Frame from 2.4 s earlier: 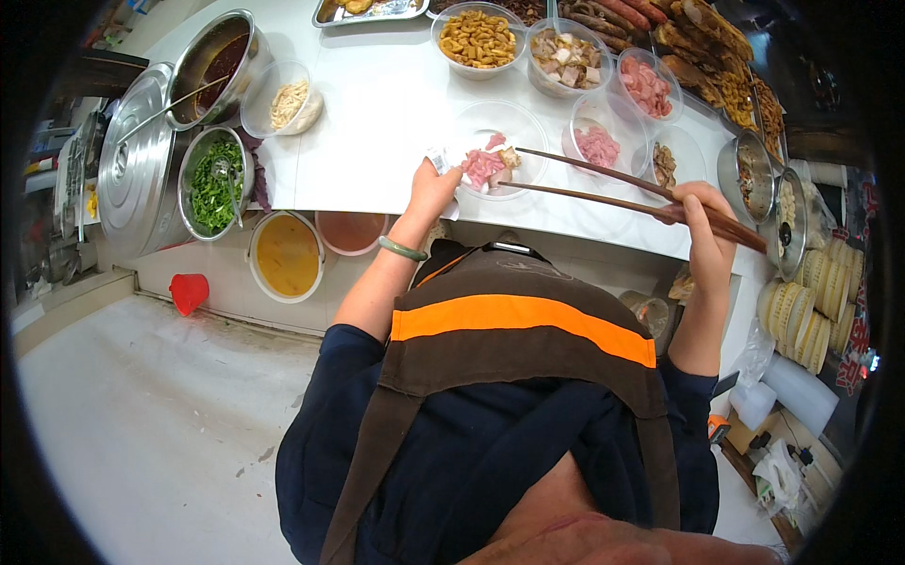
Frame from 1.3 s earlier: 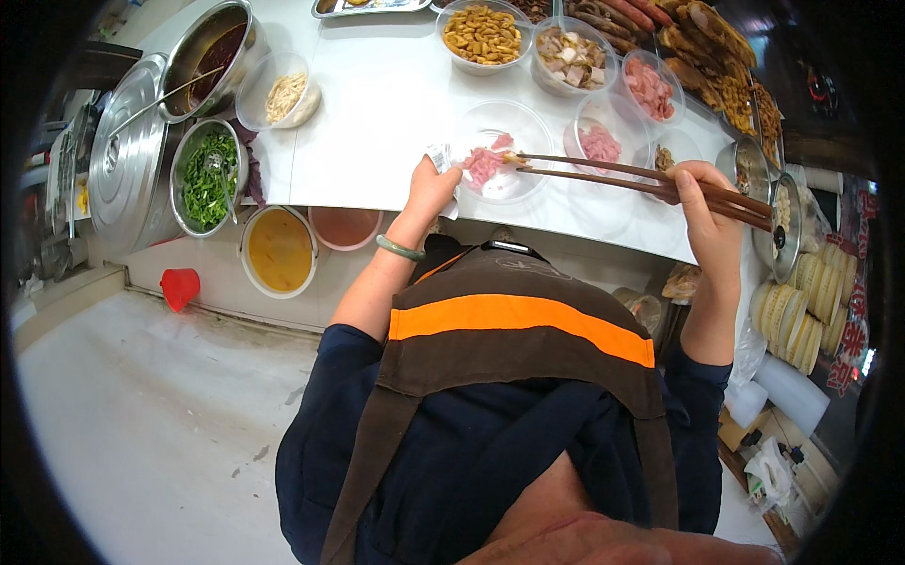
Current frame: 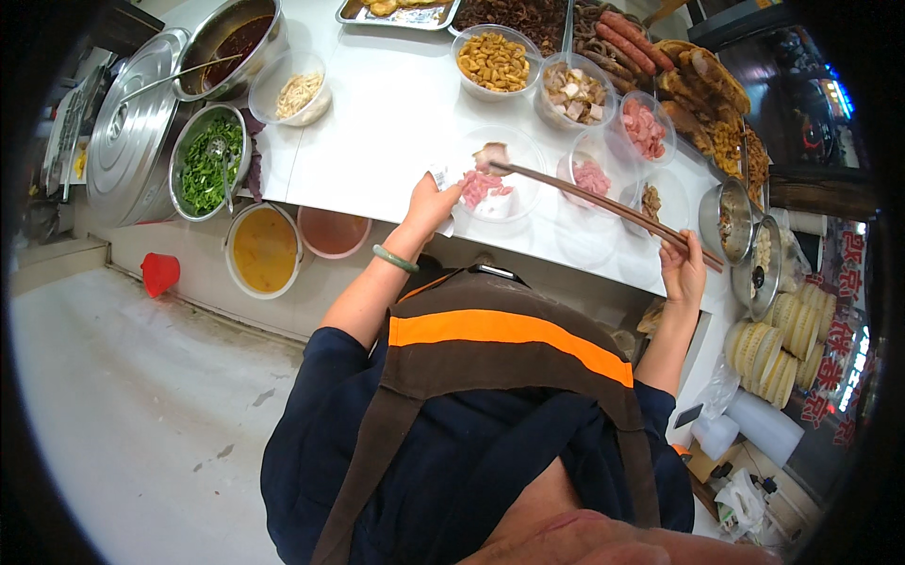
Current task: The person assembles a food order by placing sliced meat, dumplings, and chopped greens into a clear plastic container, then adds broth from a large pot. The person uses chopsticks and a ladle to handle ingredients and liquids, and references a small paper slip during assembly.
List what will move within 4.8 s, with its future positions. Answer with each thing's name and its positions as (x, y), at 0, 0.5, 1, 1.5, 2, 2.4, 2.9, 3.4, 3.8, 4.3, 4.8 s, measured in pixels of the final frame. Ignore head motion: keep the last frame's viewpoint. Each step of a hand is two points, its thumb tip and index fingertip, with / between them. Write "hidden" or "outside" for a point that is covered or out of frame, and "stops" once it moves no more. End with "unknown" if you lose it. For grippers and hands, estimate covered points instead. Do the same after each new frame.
long wooden chopsticks: (611, 206) (592, 200) (587, 193) (579, 188) (583, 199) (637, 182) (593, 210) (585, 201) (601, 196) (603, 223) (596, 218)
brown and white piece of pork: (491, 155) (465, 172) (465, 172) (465, 172) (465, 172) (465, 172) (465, 172) (463, 165) (468, 151) (470, 162) (478, 153)
right hand: (693, 235)/(683, 230) (656, 206)/(645, 202) (649, 203)/(639, 199) (645, 203)/(633, 201) (664, 236)/(652, 232) (699, 253)/(691, 244) (653, 227)/(644, 221) (639, 215)/(631, 212) (681, 220)/(670, 217) (672, 261)/(663, 259) (667, 252)/(657, 248)

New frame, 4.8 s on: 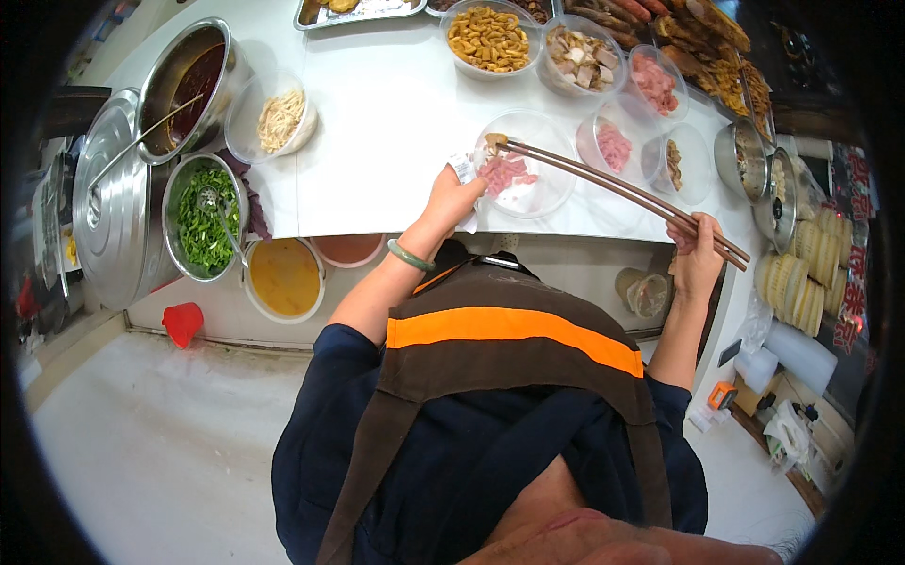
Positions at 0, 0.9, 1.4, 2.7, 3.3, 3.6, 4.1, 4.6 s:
long wooden chopsticks: (629, 191) (715, 164) (700, 233) (721, 169) (716, 172) (721, 168) (717, 174) (716, 180)
small white paper slip: (462, 168) (447, 207) (614, 233) (728, 171) (726, 173) (731, 164) (725, 170) (723, 180)
clear plastic order container with meat slices: (523, 167) (477, 132) stops
left hand: (485, 181)/(485, 167) (468, 190)/(458, 185) (632, 253)/(625, 209) (734, 169)/(716, 143) (729, 169)/(712, 146) (734, 164)/(716, 140) (730, 171)/(710, 145) (728, 178)/(709, 150)
right hand: (704, 219)/(694, 215) (749, 195)/(741, 188) (701, 244)/(701, 235) (802, 186)/(801, 185) (794, 180)/(794, 177) (794, 183)/(793, 182) (792, 184)/(792, 185) (810, 187)/(811, 188)

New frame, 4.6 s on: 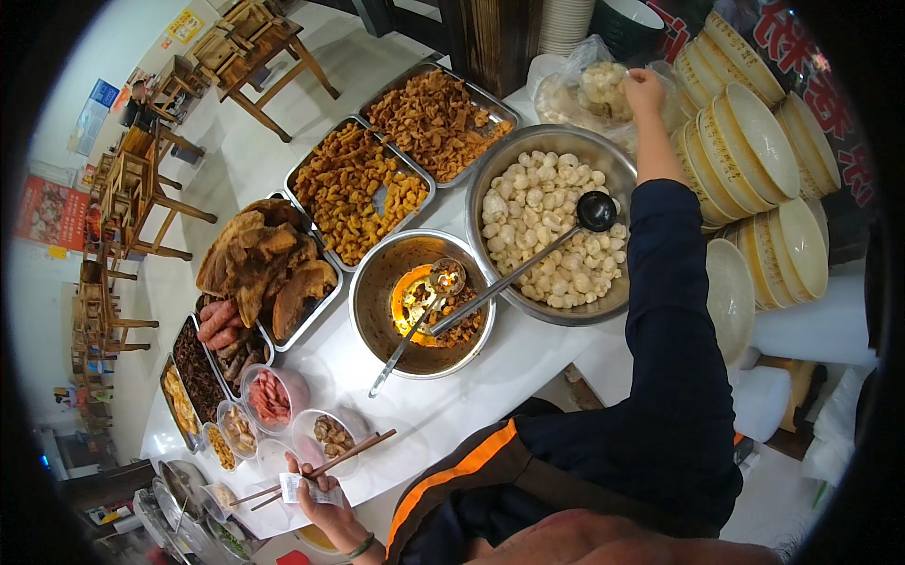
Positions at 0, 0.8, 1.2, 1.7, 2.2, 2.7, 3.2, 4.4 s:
long wooden chopsticks: (317, 472) (309, 502) outside outside outside outside outside (240, 564)
small white paper slip: (297, 489) (291, 511) (303, 545) outside outside outside outside outside
clear plastic order container with meat slices: (274, 459) (274, 459) (274, 459) (274, 459) (274, 459) (274, 459) (274, 459) (249, 512)
small plastic bag of dumplings: (605, 92) (446, 219) (330, 499) (324, 543) outside outside outside (282, 564)
left hand: (300, 482)/(291, 457) (305, 506)/(291, 484) (317, 541)/(307, 530) outside/(322, 564) outside outside outside (272, 562)/(275, 562)
right hand: (625, 78)/(629, 73) (424, 224)/(401, 211) (317, 486)/(308, 491) (329, 521)/(333, 516) outside/(370, 559) outside (315, 564)/(327, 563) (261, 535)/(258, 534)

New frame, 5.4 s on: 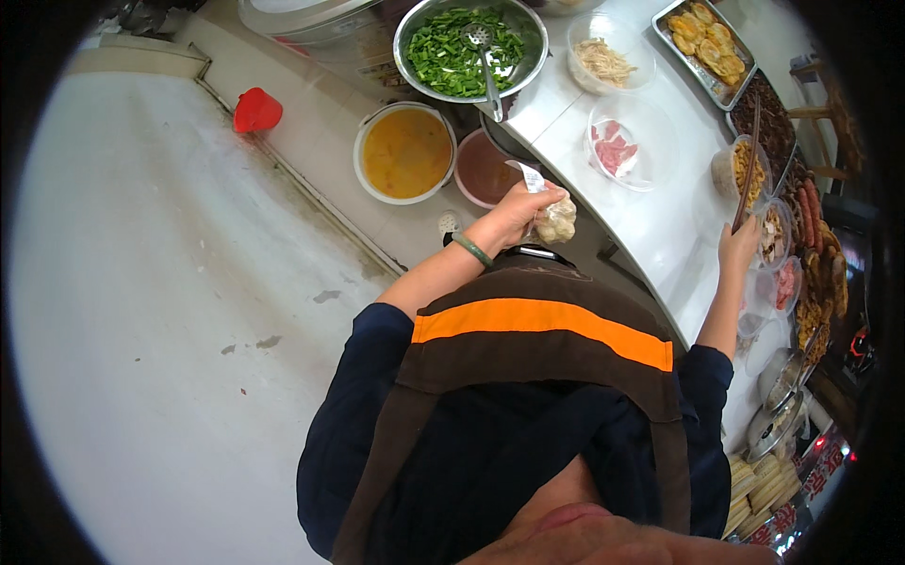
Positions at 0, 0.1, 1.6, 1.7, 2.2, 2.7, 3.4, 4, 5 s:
small white paper slip: (529, 177) (527, 177) (346, 201) (341, 187) (354, 156) (362, 169) (343, 170) (341, 171) (319, 207)
clear plastic order container with meat slices: (628, 144) (628, 144) (389, 160) (383, 145) (403, 133) (412, 144) (394, 136) (390, 138) (358, 152)
small plastic bag of dumplings: (554, 218) (553, 216) (376, 198) (370, 184) (384, 171) (396, 182) (378, 181) (375, 185) (353, 202)
slotted metal spoon: (486, 68) (486, 68) (477, 68) (478, 58) (469, 63) (493, 72) (533, 58) (472, 81) (462, 88)
left hand: (562, 191)/(559, 192) (558, 189)/(555, 191) (374, 190)/(366, 192) (366, 178)/(360, 178) (378, 157)/(375, 155) (385, 168)/(380, 166) (368, 165)/(365, 161) (365, 166)/(364, 164) (344, 197)/(340, 203)
right hand: (733, 222)/(754, 211) (733, 219)/(755, 209) (484, 122)/(490, 87) (485, 97)/(490, 81) (487, 88)/(477, 71) (515, 70)/(505, 68) (577, 63)/(564, 56) (544, 85)/(525, 78) outside

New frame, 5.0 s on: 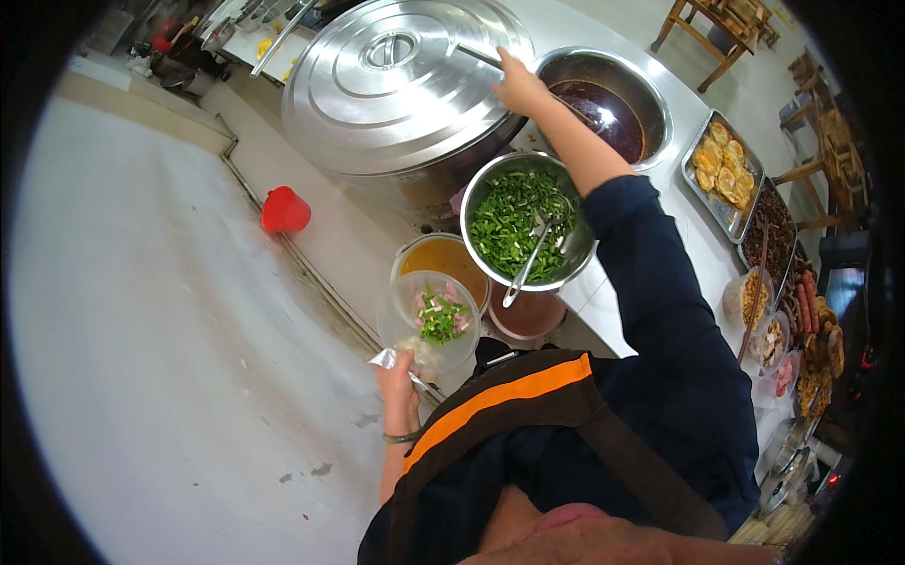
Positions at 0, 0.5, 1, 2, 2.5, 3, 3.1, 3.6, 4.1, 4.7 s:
small white paper slip: (385, 359) (369, 344) (357, 321) (396, 116) (447, 67) (444, 82) (444, 84) (326, 247) (325, 381) (258, 300)
clear plastic order container with meat slices: (433, 319) (419, 300) (414, 285) (489, 112) (538, 82) (540, 68) (542, 69) (386, 202) (343, 333) (277, 259)
small plastic bag of dumplings: (419, 356) (403, 346) (393, 322) (441, 173) (481, 138) (500, 137) (502, 138) (378, 246) (366, 370) (290, 297)
long metal sauce ladle: (516, 73) (643, 149) (678, 193) (711, 176) (652, 216) (724, 129) (738, 117) (650, 156) stops
left hand: (410, 351)/(405, 357) (392, 336)/(387, 341) (383, 313)/(379, 313) (439, 135)/(428, 124) (497, 84)/(479, 77) (492, 84)/(487, 85) (492, 85)/(489, 86) (355, 241)/(354, 233) (338, 366)/(338, 369) (273, 287)/(275, 286)
right hand: (495, 84)/(499, 59) (644, 150)/(643, 139) (691, 247)/(686, 237) (750, 245)/(746, 234) (697, 331)/(696, 326) (801, 292)/(804, 277) (801, 290)/(806, 275) (659, 223)/(656, 212) (671, 230)/(674, 215) (590, 298)/(595, 296)

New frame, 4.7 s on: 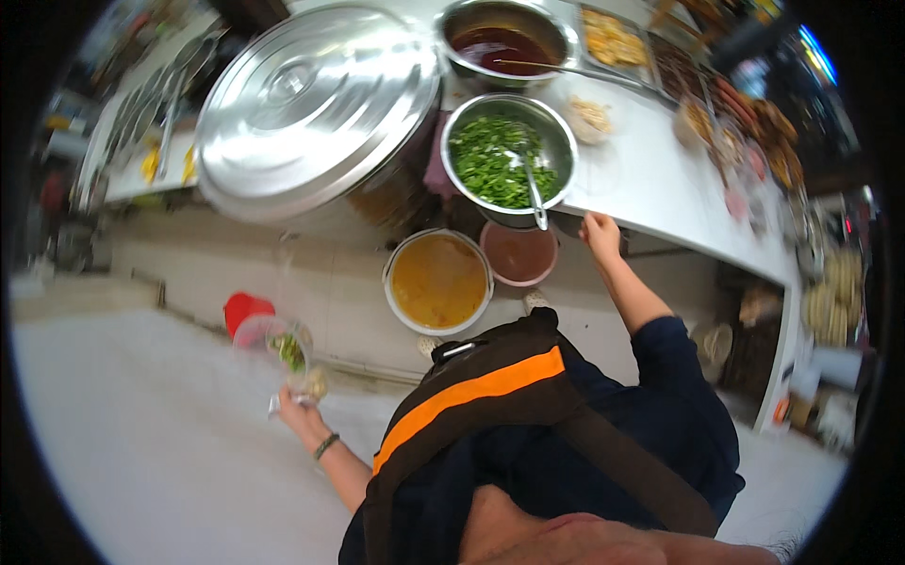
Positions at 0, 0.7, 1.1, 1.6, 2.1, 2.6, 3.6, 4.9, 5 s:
long wooden chopsticks: (703, 127) (703, 127) (703, 127) (703, 127) (703, 127) (703, 127) (637, 55) (217, 69) (209, 71)
small white paper slip: (276, 405) (276, 390) (264, 359) (196, 306) (224, 353) hidden hidden (146, 218) (150, 202)
clear plastic order container with meat slices: (274, 350) (291, 340) (277, 320) (218, 265) (233, 320) (268, 365) (260, 328) (162, 182) (168, 172)
small plastic bag of dumplings: (308, 384) (320, 382) (301, 357) (272, 357) (249, 357) (297, 401) (285, 362) (169, 219) (172, 208)
clear plastic tub of pale shredded food: (590, 116) (662, 108) (653, 116) (653, 116) (653, 116) (653, 116) (653, 116) hidden hidden
left hand: (285, 383)/(286, 381) (291, 374)/(292, 375) (277, 347)/(280, 343) (209, 295)/(206, 294) (234, 341)/(230, 338) (272, 375)/(272, 381) (262, 352)/(256, 350) (156, 202)/(156, 206) (160, 189)/(160, 193)
right hand: (586, 213)/(588, 211) (642, 134)/(664, 122) (644, 218)/(653, 213) (533, 360)/(541, 357) (631, 275)/(627, 277) (714, 185)/(699, 186) (713, 118)/(706, 111) (239, 10)/(224, 19) (225, 9)/(212, 18)

